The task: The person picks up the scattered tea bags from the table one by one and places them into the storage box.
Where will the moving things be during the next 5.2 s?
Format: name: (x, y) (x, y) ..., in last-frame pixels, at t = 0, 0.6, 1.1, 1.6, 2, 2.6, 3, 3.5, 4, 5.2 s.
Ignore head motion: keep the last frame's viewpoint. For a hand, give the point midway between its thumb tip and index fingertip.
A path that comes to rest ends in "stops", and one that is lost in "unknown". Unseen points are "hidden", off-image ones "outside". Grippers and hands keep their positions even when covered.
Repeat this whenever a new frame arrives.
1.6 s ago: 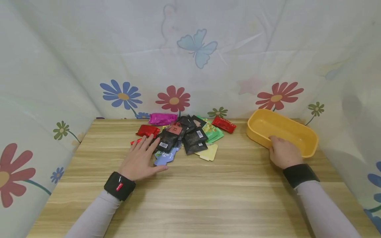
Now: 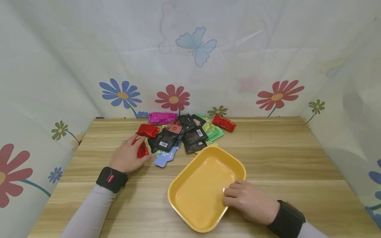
yellow plastic storage box: (207, 189) (197, 188) stops
red tea packet with gold lettering: (142, 149) (139, 148) (137, 146) (137, 145) (155, 145) (195, 157) (202, 169) stops
left hand: (153, 145) (149, 148) (142, 144) (140, 145) (159, 146) (198, 157) (192, 143) (175, 122) (170, 118) (162, 122)
right hand: (227, 202) (223, 187) (224, 157) (219, 163) stops

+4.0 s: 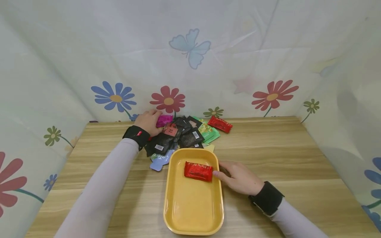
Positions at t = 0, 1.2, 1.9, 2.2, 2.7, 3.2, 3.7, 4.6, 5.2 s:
magenta tea packet: (164, 121) (157, 123) (182, 145) (192, 162) (197, 194) stops
plain red tea packet: (138, 140) (138, 140) (138, 140) (138, 140) (138, 140) (138, 140) (138, 144) (137, 143) (158, 156)
left hand: (166, 120) (157, 125) (182, 144) (191, 161) (188, 162) (155, 140) (146, 141) (145, 142) (170, 155)

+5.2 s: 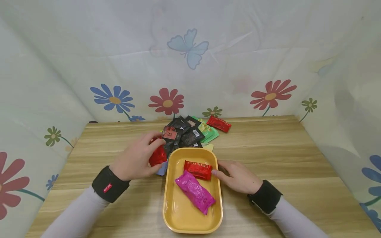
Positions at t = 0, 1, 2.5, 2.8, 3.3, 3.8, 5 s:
plain red tea packet: (157, 155) (186, 208) stops
red tea packet with gold lettering: (218, 124) (218, 124) (217, 124) (216, 123) (214, 123) (217, 123) (190, 173)
left hand: (169, 154) (196, 185) (178, 158) (174, 167) (173, 175) stops
right hand: (213, 165) (214, 167) (221, 125) (221, 123) (219, 123) (221, 124) (208, 158)

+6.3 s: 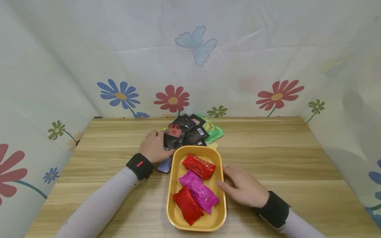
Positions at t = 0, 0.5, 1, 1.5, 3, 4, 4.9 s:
black tea sachet with barcode: (171, 141) (172, 140) (191, 150) (216, 175) stops
black tea sachet with barcode: (153, 146) (153, 146) (153, 146) (153, 146) (162, 144) (184, 161) (192, 176)
left hand: (173, 140) (174, 139) (194, 149) (203, 154) (166, 142) (192, 159) (181, 133)

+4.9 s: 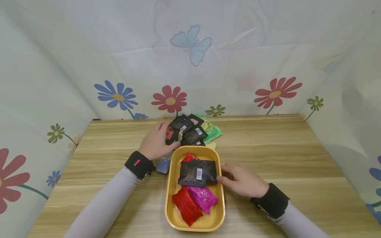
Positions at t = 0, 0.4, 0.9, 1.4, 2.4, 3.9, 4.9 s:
black tea sachet with orange label: (170, 134) (169, 133) (168, 133) (168, 134) (168, 133) (206, 171) (206, 171)

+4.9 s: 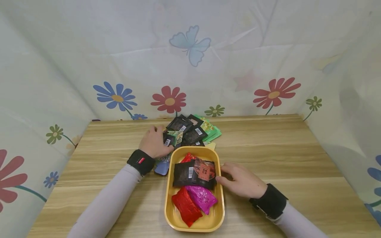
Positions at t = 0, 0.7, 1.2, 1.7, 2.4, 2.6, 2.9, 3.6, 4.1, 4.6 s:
black tea sachet with barcode: (169, 140) (185, 150) (193, 170) (183, 177) stops
light blue tea sachet: (162, 166) (162, 166) (162, 166) (162, 166) (162, 166) (162, 166) (165, 157) (163, 155) (143, 143) (164, 152)
left hand: (172, 135) (191, 143) (204, 155) (176, 144) (171, 151) (172, 152) (172, 153) (167, 150) (144, 142) (170, 151)

